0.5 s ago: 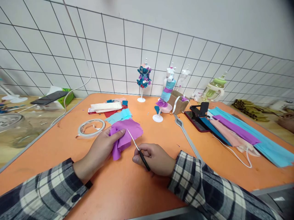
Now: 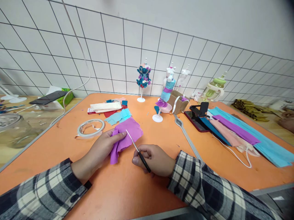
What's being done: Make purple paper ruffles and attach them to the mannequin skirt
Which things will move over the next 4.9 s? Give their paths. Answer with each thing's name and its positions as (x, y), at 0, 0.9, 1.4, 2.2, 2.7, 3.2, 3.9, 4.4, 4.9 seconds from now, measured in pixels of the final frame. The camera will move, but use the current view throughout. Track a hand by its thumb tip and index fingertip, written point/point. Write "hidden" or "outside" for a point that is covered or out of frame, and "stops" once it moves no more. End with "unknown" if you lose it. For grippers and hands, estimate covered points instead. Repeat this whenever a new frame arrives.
left hand: (129, 132)/(123, 141) (130, 133)/(125, 138) (131, 136)/(128, 136) (132, 135)/(127, 135) (131, 135)/(128, 136) (131, 134)/(126, 139) (131, 133)/(126, 138) (131, 132)/(127, 138) (131, 133)/(125, 143)

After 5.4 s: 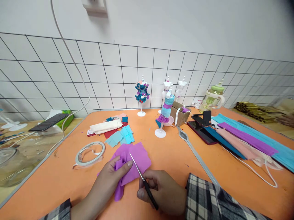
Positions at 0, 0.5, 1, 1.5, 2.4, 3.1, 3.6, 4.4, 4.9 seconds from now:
left hand: (135, 159)/(129, 170) (135, 157)/(130, 168) (135, 158)/(131, 167) (135, 157)/(132, 168) (137, 160)/(133, 168) (137, 161)/(131, 169) (136, 160)/(131, 169) (136, 160)/(132, 165) (136, 161)/(133, 167)

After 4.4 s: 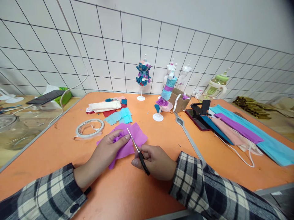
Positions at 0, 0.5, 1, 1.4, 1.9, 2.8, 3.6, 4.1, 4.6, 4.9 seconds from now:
purple crepe paper sheet: (126, 142) (126, 142) (125, 142) (125, 142) (122, 142) stops

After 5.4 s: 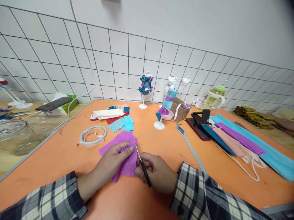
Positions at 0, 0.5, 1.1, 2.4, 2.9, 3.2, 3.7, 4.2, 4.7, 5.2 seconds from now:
purple crepe paper sheet: (124, 151) (123, 152) (124, 151) (123, 150) (124, 151) (124, 152) (126, 151) (127, 154) (131, 148) (121, 138)
black-handled scissors: (141, 161) (140, 161) (141, 163) (142, 161) (142, 161) (142, 160) (154, 143) (151, 148) (160, 139) (141, 161)
left hand: (137, 146)/(133, 156) (137, 146)/(132, 156) (135, 145)/(133, 152) (135, 145)/(130, 157) (135, 146)/(134, 157) (135, 147)/(133, 159) (131, 139)/(130, 143) (142, 152)/(140, 150) (136, 147)/(134, 147) (124, 134)/(123, 133)
right hand: (132, 175)/(139, 171) (131, 175)/(138, 171) (130, 179)/(138, 172) (132, 176)/(139, 171) (132, 175)/(139, 171) (132, 176)/(139, 171) (140, 154)/(143, 144) (136, 166)/(144, 153) (147, 146)/(150, 142) (137, 175)/(138, 169)

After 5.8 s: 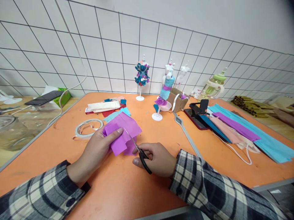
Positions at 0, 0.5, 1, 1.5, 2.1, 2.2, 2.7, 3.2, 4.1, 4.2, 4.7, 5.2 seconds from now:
purple crepe paper sheet: (123, 131) (123, 132) (124, 132) (124, 133) (125, 134) (125, 134) (124, 136) (126, 134) (126, 137) stops
left hand: (125, 129)/(123, 128) (125, 129)/(122, 127) (126, 130)/(123, 127) (126, 131)/(123, 128) (129, 134)/(125, 130) (129, 134)/(125, 128) (129, 134)/(125, 126) (129, 132)/(129, 131) (128, 133)/(128, 133) stops

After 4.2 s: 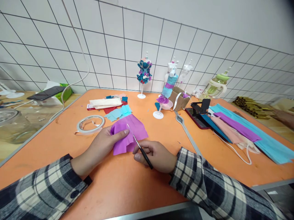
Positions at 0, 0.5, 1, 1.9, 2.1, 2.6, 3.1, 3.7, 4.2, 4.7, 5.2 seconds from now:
left hand: (131, 131)/(129, 131) (131, 130)/(130, 131) (131, 130)/(130, 131) (131, 130)/(130, 132) (131, 130)/(131, 131) (132, 131)/(132, 132) (133, 132)/(133, 133) (132, 129)/(132, 131) (135, 132)/(133, 135) (135, 133)/(134, 137) (136, 134)/(135, 138)

